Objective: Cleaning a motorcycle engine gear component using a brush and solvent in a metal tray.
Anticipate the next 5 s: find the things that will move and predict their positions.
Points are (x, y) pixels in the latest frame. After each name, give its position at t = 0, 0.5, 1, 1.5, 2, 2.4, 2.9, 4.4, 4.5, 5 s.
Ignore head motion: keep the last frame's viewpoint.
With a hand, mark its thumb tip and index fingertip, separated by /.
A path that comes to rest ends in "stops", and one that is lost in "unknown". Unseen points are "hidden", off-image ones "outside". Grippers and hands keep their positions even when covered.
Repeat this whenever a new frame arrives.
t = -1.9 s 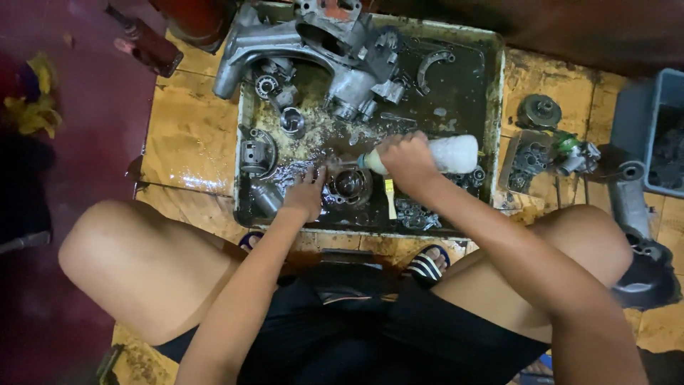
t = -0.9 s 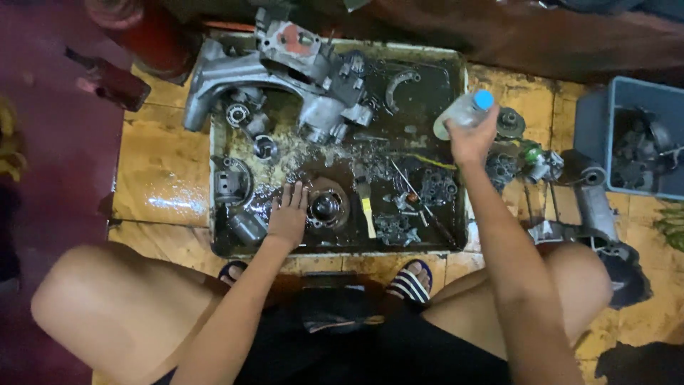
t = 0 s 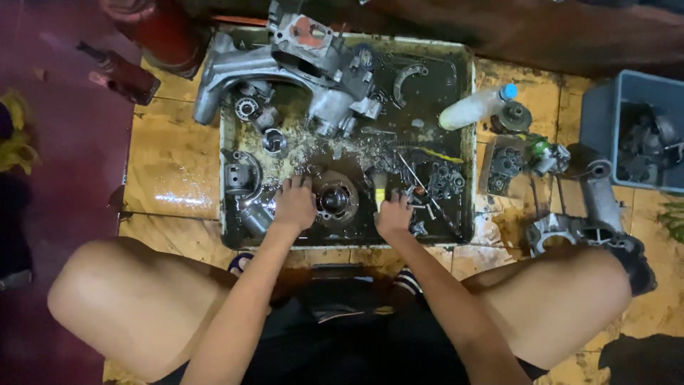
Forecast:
yellow-handled brush: (379, 194) (388, 186) (390, 186) (375, 183) (363, 185) (362, 185) (365, 187) (378, 182) (367, 207) (364, 211)
left hand: (313, 197)/(308, 181) (315, 201)/(306, 187) (315, 202)/(307, 188) (320, 205)/(313, 192) (319, 211)/(313, 198) (324, 212)/(317, 195) (326, 212)/(320, 198) (331, 216)/(332, 185) stops
right hand: (375, 214)/(386, 211) (369, 216)/(377, 198) (378, 199)/(396, 190) (388, 187)/(380, 181) (371, 192)/(373, 198) (373, 196)/(375, 205) (376, 201)/(376, 205) (383, 194)/(381, 199) (372, 220)/(370, 227) (369, 227)/(368, 236)

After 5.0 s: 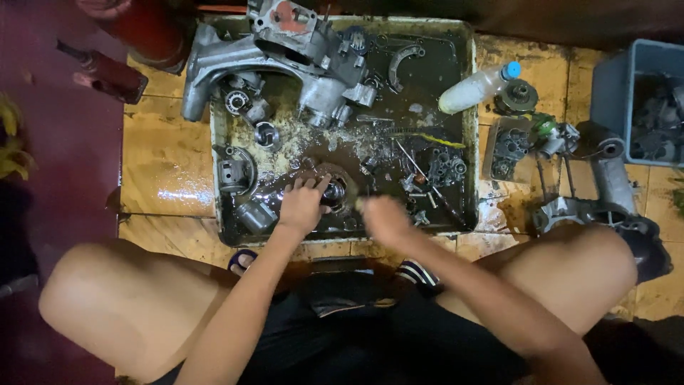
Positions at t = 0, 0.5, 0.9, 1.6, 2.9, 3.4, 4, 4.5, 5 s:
yellow-handled brush: (360, 204) (363, 193) (374, 169) (363, 207) (364, 184) (356, 181) (341, 170) (341, 162) (347, 168)
left hand: (327, 210)/(327, 178) (327, 208)/(327, 177) (327, 209)/(326, 178) (326, 208)/(326, 179) (328, 211)/(327, 178) (328, 210)/(327, 178) (324, 213)/(326, 186) (328, 229)/(341, 205) (327, 229)/(337, 204)
right hand: (366, 221)/(365, 230) (369, 207)/(369, 215) (382, 183)/(375, 184) (371, 215)/(375, 222) (370, 185)/(372, 183) (358, 176)/(354, 176) (337, 168)/(332, 169) (337, 161)/(338, 167) (344, 171)/(350, 176)

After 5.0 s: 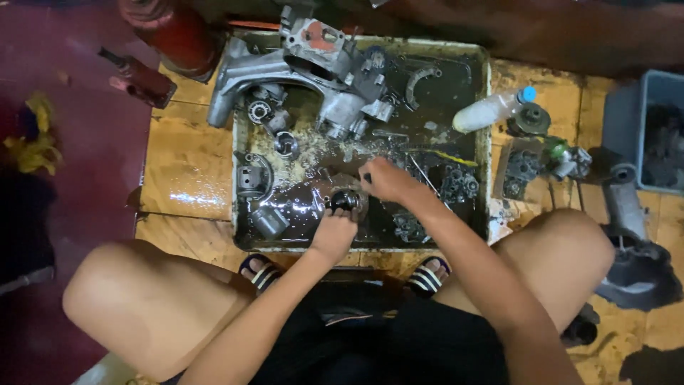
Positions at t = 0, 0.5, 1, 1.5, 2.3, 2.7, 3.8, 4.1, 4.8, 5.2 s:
yellow-handled brush: (364, 180) (369, 189) (360, 182) (348, 181) (338, 179) (337, 170) (327, 187) (325, 191) (328, 178) (312, 206)
left hand: (341, 238)/(352, 214) (345, 246)/(352, 214) (343, 249)/(347, 225) (345, 249)/(348, 222) (342, 246)/(352, 221) (343, 251)/(352, 215) (341, 242)/(350, 220) (349, 252)/(356, 218) (350, 266)/(360, 229) (350, 272)/(358, 239)
right hand: (361, 183)/(367, 187) (367, 199)/(372, 195) (361, 194)/(361, 190) (338, 185)/(343, 183) (334, 189)/(337, 186) (334, 183)/(336, 175) (321, 200)/(328, 188) (324, 204)/(330, 195) (332, 186)/(332, 188) (302, 215)/(311, 217)

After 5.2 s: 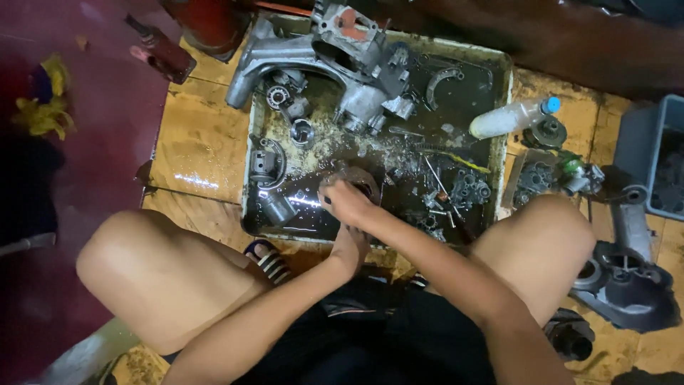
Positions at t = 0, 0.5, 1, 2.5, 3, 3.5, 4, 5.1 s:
yellow-handled brush: (327, 196) (326, 192) (325, 198) (321, 191) (328, 201) (331, 205) (328, 207) (339, 236)
left hand: (356, 266)/(367, 234) (356, 265)/(364, 232) (356, 267)/(370, 237) (362, 264)/(368, 241) (362, 270)/(367, 245) (350, 266)/(357, 246) (339, 262)/(340, 254) (328, 203)/(323, 200)
right hand: (316, 204)/(325, 207) (316, 197)/(325, 202) (318, 207)/(323, 202) (315, 196)/(317, 204) (326, 210)/(333, 218) (323, 209)/(326, 213) (323, 213)/(325, 212) (332, 242)/(340, 245)

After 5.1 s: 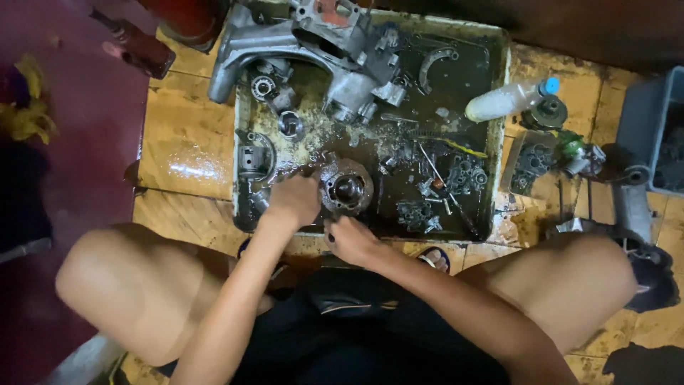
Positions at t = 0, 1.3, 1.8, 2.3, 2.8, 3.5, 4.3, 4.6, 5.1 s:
yellow-handled brush: (329, 232) (313, 204) (301, 188) (300, 172) (303, 194) (306, 164) (339, 157) (355, 151) (339, 149)
round rusty metal engine component: (346, 188) (329, 195) (329, 195) (329, 195) (329, 195) (335, 193) (341, 190) stops
left hand: (315, 201)/(311, 196) (223, 167)/(217, 135) (222, 164)/(215, 140) (230, 166)/(223, 141) (237, 170)/(230, 142) (358, 246)/(362, 211) (346, 259)/(365, 208) (342, 261)/(366, 211) (348, 263)/(368, 212)
right hand: (322, 238)/(330, 241) (308, 217)/(309, 218) (302, 204)/(306, 191) (302, 183)/(302, 169) (308, 212)/(308, 197) (305, 176)/(315, 180) (339, 155)/(336, 157) (359, 150)/(355, 148) (341, 145)/(342, 148)

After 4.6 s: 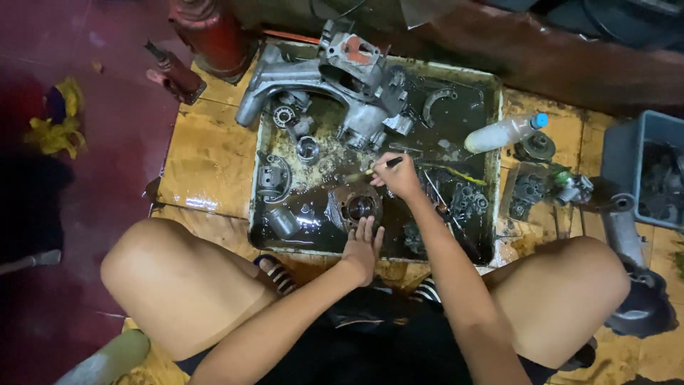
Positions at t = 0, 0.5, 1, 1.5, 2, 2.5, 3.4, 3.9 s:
yellow-handled brush: (372, 171) (358, 168) (362, 175) (364, 182) (361, 177) (339, 199) (389, 227) (406, 211)
left hand: (357, 277)/(380, 228) (363, 279)/(381, 230) (361, 281)/(381, 231) (363, 276)/(381, 232) (367, 267)/(380, 232) (384, 289)/(385, 257) (361, 223)/(370, 206) (359, 224)/(368, 213)
right hand: (376, 170)/(372, 168) (360, 164)/(361, 167) (362, 171)/(359, 171) (366, 182)/(365, 181) (363, 182)/(364, 180) (335, 213)/(337, 205) (383, 241)/(391, 241) (406, 218)/(402, 220)

